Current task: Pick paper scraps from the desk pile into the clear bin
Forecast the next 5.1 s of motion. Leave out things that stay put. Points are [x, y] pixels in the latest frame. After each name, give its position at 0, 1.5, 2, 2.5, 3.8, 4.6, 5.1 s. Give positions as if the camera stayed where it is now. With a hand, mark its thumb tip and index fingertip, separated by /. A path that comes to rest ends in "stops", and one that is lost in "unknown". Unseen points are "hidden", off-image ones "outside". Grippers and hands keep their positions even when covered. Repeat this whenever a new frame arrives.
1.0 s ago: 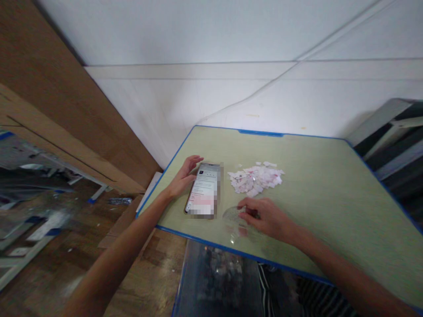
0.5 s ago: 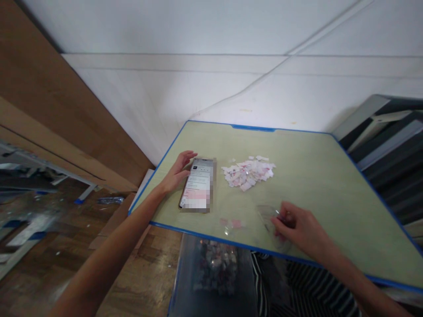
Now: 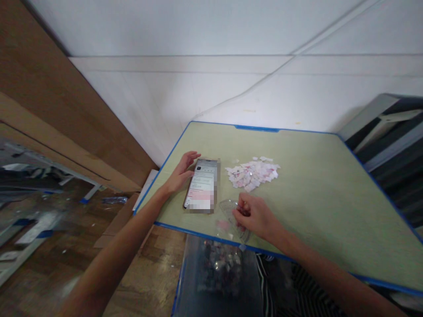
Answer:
clear plastic protractor: [234, 218] [224, 231] [228, 226] [273, 182] [272, 176] [265, 194] [269, 199]
left hand: [195, 174]/[197, 154] [193, 199]/[205, 186] [206, 221]/[202, 196] [224, 277]/[230, 251] unknown
right hand: [235, 212]/[241, 214] [226, 231]/[221, 228] [229, 220]/[225, 219] [268, 179]/[265, 176] [274, 174]/[272, 170] [265, 193]/[260, 186] [269, 201]/[263, 195]

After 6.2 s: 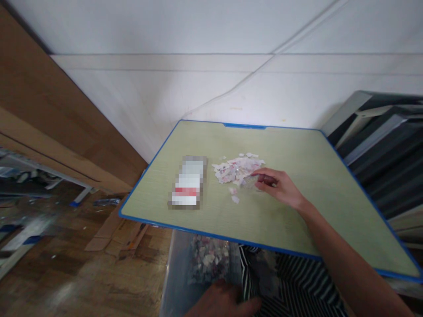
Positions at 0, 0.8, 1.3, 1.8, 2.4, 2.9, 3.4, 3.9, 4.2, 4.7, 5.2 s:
clear plastic protractor: [253, 180] [250, 192] [251, 193] [249, 193] [253, 193] [258, 194] [260, 191] [248, 193] [251, 188] [248, 192] [255, 196]
small bunch of white paper scraps: [235, 198] [235, 198] [235, 198] [235, 198] [241, 198] [245, 200] [248, 204] stops
right hand: [253, 186]/[248, 179] [250, 194]/[244, 190] [252, 194]/[246, 190] [250, 195]/[243, 190] [255, 193]/[250, 190] [258, 193]/[251, 192] [262, 191]/[256, 187] [252, 195]/[246, 192] [256, 190]/[249, 185] [251, 192]/[245, 187] [257, 195]/[251, 192]

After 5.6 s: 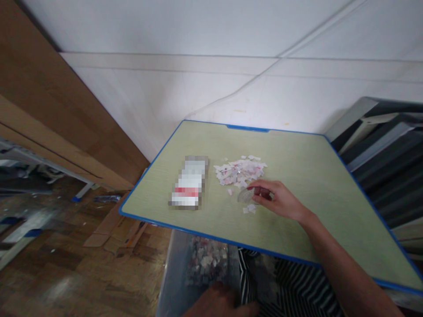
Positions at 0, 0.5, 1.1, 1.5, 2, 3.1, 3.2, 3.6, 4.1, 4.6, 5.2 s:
clear plastic protractor: [249, 195] [263, 199] [262, 198] [269, 211] [269, 214] [272, 245] [270, 244] [233, 237] [241, 248] [263, 192] [252, 193]
left hand: outside/[252, 307] outside/[252, 307] outside/[254, 306] outside/[254, 305] outside/[252, 306] outside/[256, 307] outside/[256, 307] outside outside outside/[254, 311] unknown
right hand: [253, 195]/[247, 191] [263, 197]/[257, 195] [265, 197]/[258, 195] [270, 212]/[265, 209] [269, 213]/[277, 218] [275, 244]/[285, 256] [274, 243]/[283, 254] [238, 243]/[241, 248] [244, 246]/[248, 255] [266, 194]/[269, 200] [256, 195]/[259, 201]

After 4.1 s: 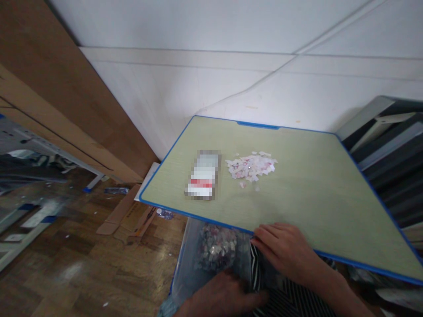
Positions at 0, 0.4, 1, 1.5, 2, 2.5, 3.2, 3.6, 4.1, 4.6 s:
clear plastic protractor: [252, 236] [273, 186] [262, 187] [262, 196] [264, 186] [264, 184] [272, 186] [275, 185] [264, 181] [268, 187]
small bunch of white paper scraps: hidden hidden hidden [252, 182] [250, 182] [251, 182] [257, 192] [262, 190] [262, 191] [270, 196]
right hand: [256, 234]/[259, 243] [276, 188]/[278, 194] [266, 188]/[269, 194] [265, 192]/[270, 200] [269, 187]/[270, 192] [268, 186]/[270, 191] [273, 187]/[279, 194] [273, 186]/[279, 193] [267, 184]/[274, 190] [270, 187]/[278, 194]

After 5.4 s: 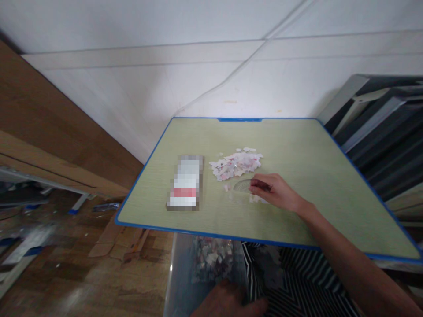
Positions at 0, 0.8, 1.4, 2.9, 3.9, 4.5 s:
clear plastic protractor: [247, 187] [242, 193] [235, 188] [249, 185] [249, 185] [247, 188]
right hand: [249, 188]/[254, 192] [243, 191]/[248, 195] [237, 189]/[240, 192] [250, 187]/[256, 191] stops

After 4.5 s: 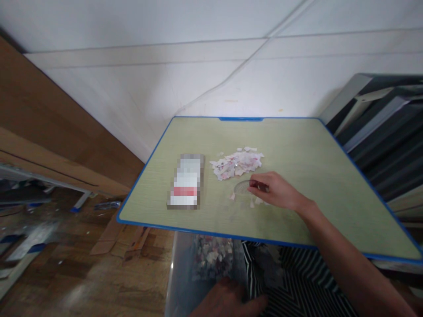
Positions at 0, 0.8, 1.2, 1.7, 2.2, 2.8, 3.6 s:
clear plastic protractor: [247, 188] [250, 185] [252, 183] [254, 181] [258, 180] [270, 200] [281, 200]
right hand: [250, 187]/[254, 192] [251, 183]/[256, 190] [254, 183]/[260, 189] [256, 182]/[260, 187] [260, 181]/[265, 186] [271, 201]/[280, 210] [286, 201]/[292, 212]

